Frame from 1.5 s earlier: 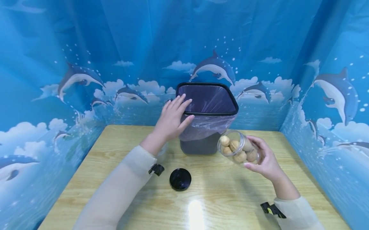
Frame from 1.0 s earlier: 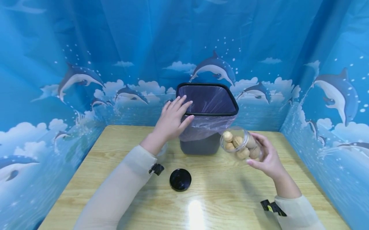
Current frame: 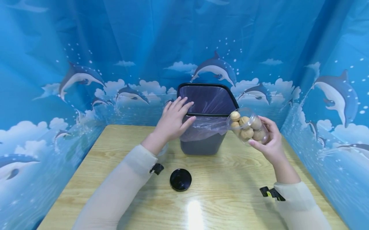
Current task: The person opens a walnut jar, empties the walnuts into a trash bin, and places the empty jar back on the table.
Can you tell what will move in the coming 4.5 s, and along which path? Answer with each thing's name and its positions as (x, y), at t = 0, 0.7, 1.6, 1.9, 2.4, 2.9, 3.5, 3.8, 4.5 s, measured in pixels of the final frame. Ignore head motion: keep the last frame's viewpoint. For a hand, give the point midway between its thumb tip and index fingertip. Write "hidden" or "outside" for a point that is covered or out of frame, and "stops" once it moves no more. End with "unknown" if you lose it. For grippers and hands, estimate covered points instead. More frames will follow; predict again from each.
clear plastic jar: (248, 127) (253, 111) (250, 99) (249, 97) (246, 97) stops
bunch of walnuts: (247, 127) (252, 112) (249, 100) (248, 98) (244, 98) (243, 98) stops
right hand: (254, 128) (260, 113) (256, 100) (253, 98) (250, 97) (248, 96) stops

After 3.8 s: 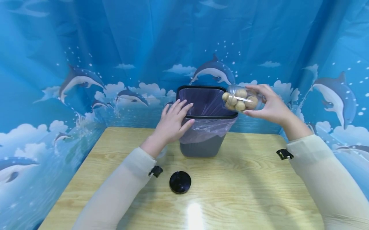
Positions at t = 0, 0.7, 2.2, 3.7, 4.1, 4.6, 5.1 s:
clear plastic jar: (244, 99) (243, 100) (241, 100) (236, 101) (235, 101) (235, 101) (232, 101)
bunch of walnuts: (240, 100) (240, 101) (238, 103) (235, 104) (224, 106) stops
right hand: (244, 98) (244, 99) (240, 99) (236, 100) (236, 100) stops

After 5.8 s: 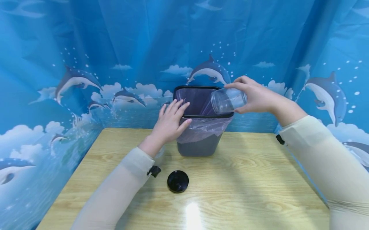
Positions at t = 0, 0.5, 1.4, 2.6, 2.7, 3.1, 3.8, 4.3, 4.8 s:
clear plastic jar: (228, 100) (230, 99) (229, 101) (231, 100) (230, 100) (229, 92) (231, 100) stops

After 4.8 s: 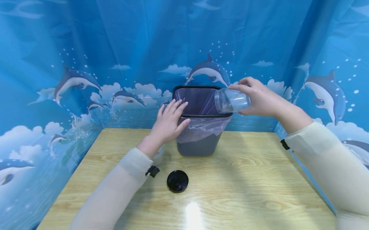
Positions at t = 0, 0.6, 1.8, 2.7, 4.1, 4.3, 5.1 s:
clear plastic jar: (232, 100) (236, 101) (244, 107) (245, 117) (237, 146) (235, 150) (229, 159)
right hand: (234, 101) (236, 102) (245, 109) (249, 121) (240, 149) (240, 153) (234, 162)

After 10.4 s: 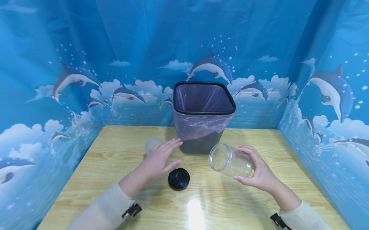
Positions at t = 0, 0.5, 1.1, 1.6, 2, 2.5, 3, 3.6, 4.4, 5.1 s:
black round jar lid: (179, 179) (179, 179) (179, 179) (179, 179) (179, 179) (179, 179) (179, 179) (179, 179) (179, 175) (182, 170)
left hand: (181, 152) (180, 158) (179, 165) (177, 171) (177, 175) (178, 177) (178, 179) (178, 179) (179, 176) (181, 170)

